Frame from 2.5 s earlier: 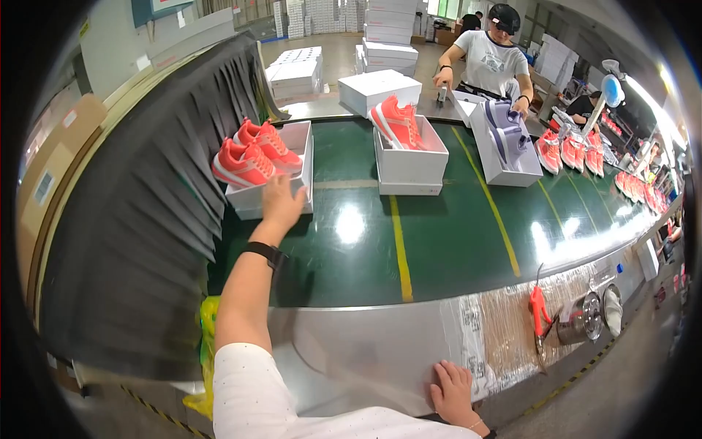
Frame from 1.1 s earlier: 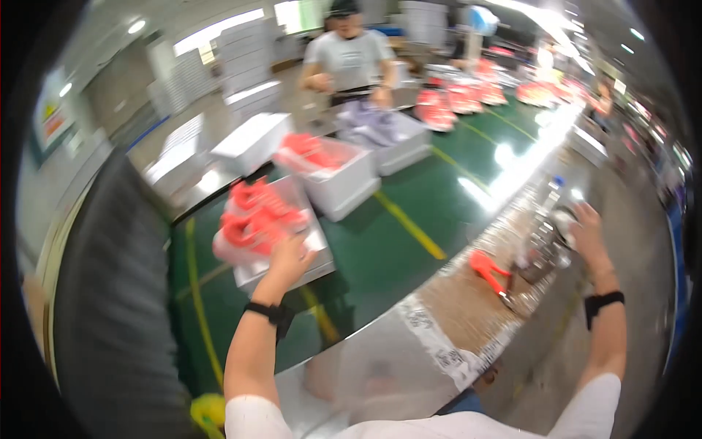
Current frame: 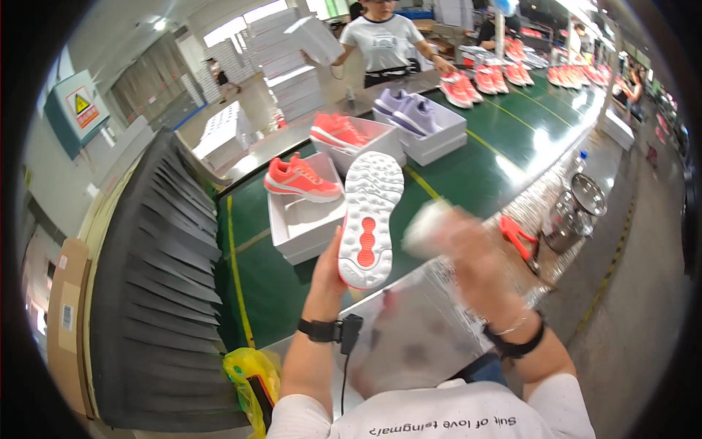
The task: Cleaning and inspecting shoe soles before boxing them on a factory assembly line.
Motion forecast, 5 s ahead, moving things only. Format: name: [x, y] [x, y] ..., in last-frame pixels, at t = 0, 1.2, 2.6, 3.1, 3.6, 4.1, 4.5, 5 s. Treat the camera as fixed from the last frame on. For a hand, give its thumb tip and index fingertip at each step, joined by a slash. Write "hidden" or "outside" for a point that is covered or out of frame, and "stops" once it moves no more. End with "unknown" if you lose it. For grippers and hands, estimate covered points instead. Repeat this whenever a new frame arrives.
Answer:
white wiping cloth: [428, 228] [419, 335] [437, 284] [438, 268] [393, 236] [384, 324] [455, 210] [430, 203]
coral sneaker: [370, 219] [429, 269] [244, 248] stops
coral sneaker: [301, 180] [301, 180] [293, 191] [274, 198] [349, 198] [424, 253] [410, 278] [396, 259]
left hand: [339, 227]/[361, 223] [395, 275]/[421, 270] [278, 184]/[271, 184] [250, 197]/[246, 186] [311, 204]/[334, 199] [381, 268]/[397, 267] [375, 284]/[395, 279] [370, 265]/[395, 259]
right hand: [453, 263]/[440, 239] [444, 324]/[426, 314] [463, 298]/[441, 283] [463, 287]/[446, 271] [424, 278]/[401, 261] [405, 326]/[381, 311] [477, 233]/[458, 209] [457, 231]/[437, 206]

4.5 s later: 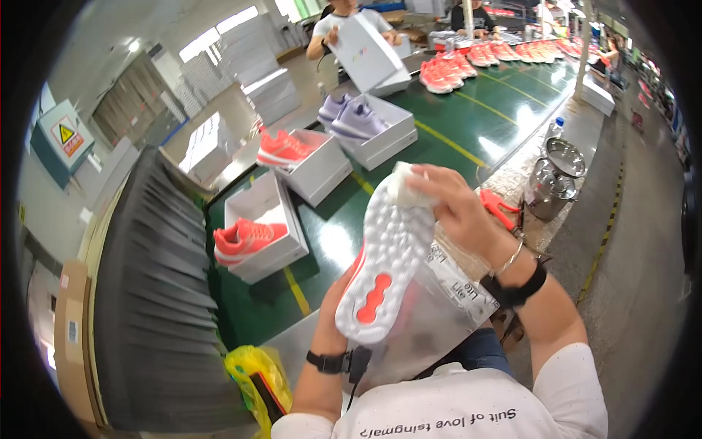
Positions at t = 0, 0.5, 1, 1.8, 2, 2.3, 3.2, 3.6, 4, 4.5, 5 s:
white wiping cloth: [407, 184] [388, 179] [363, 305] [393, 269] [396, 274] [400, 272] [451, 267] [430, 269] [440, 219] [434, 218] [436, 255]
coral sneaker: [386, 259] [367, 243] [275, 204] [205, 252] stops
pair of coral sneakers: [284, 149] [284, 149] [284, 149] [284, 149] [275, 165] [300, 189] [293, 160] [434, 263] [437, 285] [443, 287] [425, 269]
white shoe box: [314, 169] [314, 169] [314, 169] [314, 169] [299, 176] [318, 210] stops
left hand: [351, 266]/[371, 261] [345, 250]/[369, 241] [253, 214]/[263, 210] [283, 184]/[275, 171] [315, 200]/[306, 191] [322, 219]/[317, 211] [290, 166]/[267, 178] [396, 264]/[413, 261] [407, 286]/[422, 286] [410, 290]/[422, 293] [396, 273]/[416, 274]
right hand: [439, 206]/[413, 184] [419, 206]/[394, 184] [398, 315]/[367, 311] [418, 280]/[395, 268] [420, 283]/[398, 272] [424, 283]/[403, 270] [470, 282]/[458, 261] [463, 292]/[448, 276] [450, 230]/[433, 218] [445, 225]/[429, 221] [455, 273]/[441, 260]

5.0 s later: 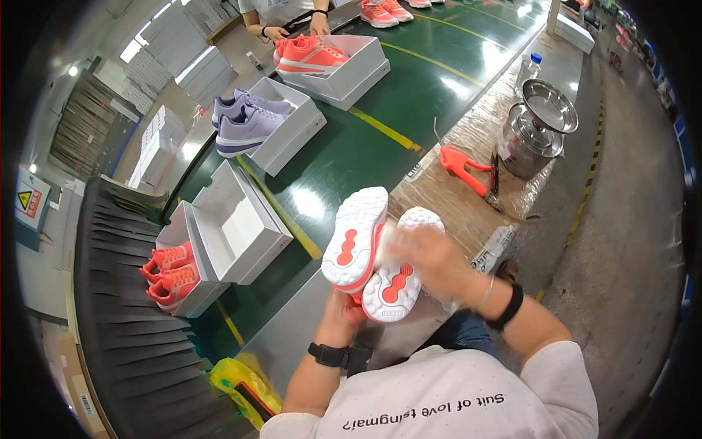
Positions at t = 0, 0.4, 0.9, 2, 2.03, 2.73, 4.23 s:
white wiping cloth: [386, 244] [376, 273] [392, 299] [375, 289] [375, 288] [396, 270] [345, 180]
pair of coral sneakers: [380, 255] [383, 248] [384, 251] [190, 260] [193, 260] [176, 240] [176, 240]
white shoe box: [241, 223] [241, 223] [241, 223] [219, 238] [219, 238] [199, 230] [199, 230]
lavender sneaker: [249, 132] [249, 132] [249, 132] [249, 132] [249, 132] [224, 162] [364, 253]
lavender sneaker: [247, 108] [247, 108] [247, 108] [247, 108] [247, 108] [217, 136] [223, 184]
white shoe box: [283, 127] [283, 127] [283, 127] [283, 127] [283, 127] [255, 147] [264, 191]
left hand: [347, 264]/[372, 258] [349, 255]/[368, 250] [336, 243]/[364, 230] [264, 266]/[268, 242] [261, 269]/[268, 248] [269, 183]/[263, 171] [332, 247]/[363, 234]
right hand: [413, 262]/[393, 250] [406, 273]/[379, 270] [429, 316]/[399, 320] [409, 299]/[382, 292] [407, 299]/[381, 293] [419, 280]/[398, 272] [374, 199]/[344, 185]

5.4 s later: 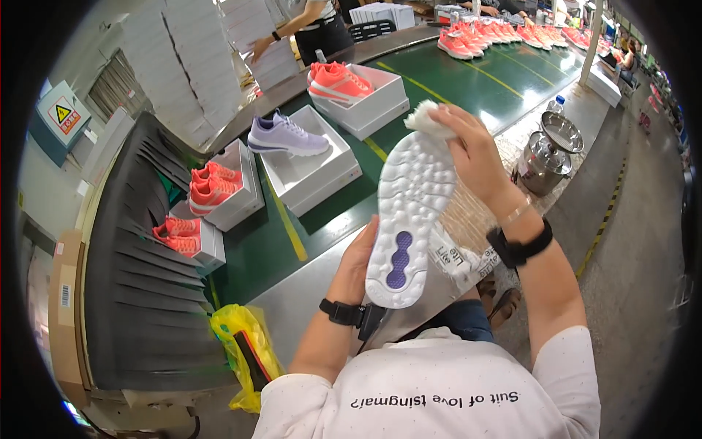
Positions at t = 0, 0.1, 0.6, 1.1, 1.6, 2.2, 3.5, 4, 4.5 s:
white wiping cloth: [428, 119] [370, 157] [411, 242] [365, 133] [396, 222] [409, 233] [441, 220] [432, 193] [439, 192]
lavender sneaker: [409, 219] [400, 215] [357, 204] [366, 222] [271, 158] [252, 206] stops
lavender sneaker: [286, 137] [286, 137] [286, 137] [286, 137] [286, 137] [281, 150] [351, 147] [411, 237] [411, 236]
left hand: [377, 213]/[403, 208] [373, 209]/[395, 204] [335, 208]/[354, 198] [332, 225]/[358, 215] [263, 168]/[250, 142] [266, 158]/[259, 148] [314, 156]/[322, 164] [389, 233]/[403, 249] [381, 236]/[397, 248]
right hand: [454, 137]/[435, 117] [402, 180]/[374, 166] [446, 259]/[417, 249] [398, 148]/[364, 130] [426, 238]/[398, 225] [429, 240]/[410, 229] [460, 243]/[444, 222] [444, 208]/[431, 192] [453, 207]/[441, 191]

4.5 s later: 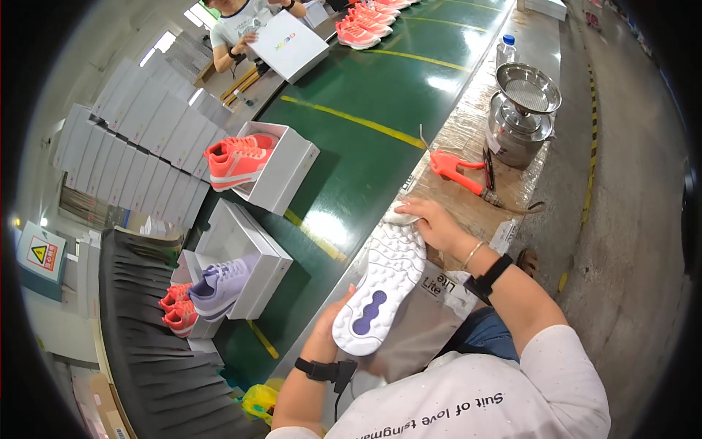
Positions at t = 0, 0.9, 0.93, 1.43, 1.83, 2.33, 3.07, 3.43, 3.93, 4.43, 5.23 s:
white wiping cloth: [399, 214] [362, 333] [365, 326] [379, 293] [397, 264] [424, 255] [432, 250] [425, 248] [490, 115] [512, 85] [368, 193]
lavender sneaker: [225, 285] [225, 285] [225, 285] [225, 285] [225, 285] [202, 302] [183, 315] stops
lavender sneaker: [381, 285] [280, 272] [259, 271] [180, 275] [186, 282] [188, 278] [179, 289] stops
white shoe box: [244, 261] [244, 261] [244, 261] [244, 261] [244, 261] [210, 279] [200, 293] stops
white shoe box: [276, 168] [276, 168] [276, 168] [276, 168] [276, 168] [276, 168] [240, 207] [241, 251] stops
coral sneaker: [238, 166] [238, 166] [238, 166] [238, 166] [238, 166] [238, 166] [227, 210] [239, 231] [243, 231] [269, 237] [370, 291]
coral sneaker: [247, 146] [247, 146] [247, 146] [247, 146] [247, 146] [247, 146] [211, 190] [212, 230] stops
left hand: [354, 286]/[376, 289] [273, 264]/[296, 264] [255, 264]/[273, 265] [189, 280]/[184, 278] [199, 280]/[192, 279] [245, 302]/[236, 280] [276, 233]/[266, 230] [271, 253]/[257, 240] [231, 244]/[213, 209] [240, 251]/[251, 233] [333, 312]/[349, 290]
right hand: [422, 224]/[401, 212] [407, 341]/[368, 355] [408, 335]/[370, 347] [412, 296]/[380, 292] [414, 272]/[392, 261] [431, 254]/[422, 235] [438, 251]/[429, 233] [432, 250]/[423, 232] [507, 133]/[495, 101] [523, 88]/[508, 77] [403, 234]/[367, 209]

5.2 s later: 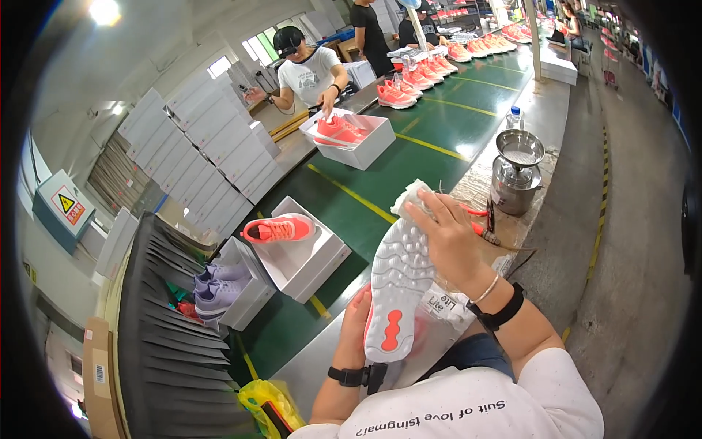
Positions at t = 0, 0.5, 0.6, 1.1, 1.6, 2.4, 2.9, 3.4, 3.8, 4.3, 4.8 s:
white wiping cloth: [411, 199] [411, 191] [378, 230] [389, 279] [353, 312] [379, 313] [394, 303] [401, 294] [418, 282] [459, 284] [391, 290]
coral sneaker: [397, 283] [407, 277] [398, 277] [388, 264] [383, 259] [266, 251] [262, 274] stops
coral sneaker: [278, 229] [278, 229] [278, 229] [278, 229] [278, 229] [278, 229] [278, 229] [258, 241] [281, 210] [400, 267] [397, 257]
left hand: [368, 292]/[381, 282] [377, 279]/[386, 271] [372, 278]/[383, 270] [362, 268]/[384, 261] [359, 267]/[382, 262] [259, 257]/[250, 245] [266, 243]/[260, 230] [252, 235]/[254, 230] [272, 210]/[267, 205] [398, 280]/[387, 253] [373, 263]/[393, 260]
right hand: [428, 228]/[410, 206] [419, 225]/[403, 209] [401, 267]/[383, 255] [421, 297]/[399, 290] [392, 322]/[366, 319] [409, 320]/[383, 320] [421, 308]/[395, 304] [424, 301]/[402, 295] [444, 295]/[422, 285] [473, 293]/[460, 279] [431, 291]/[412, 280]

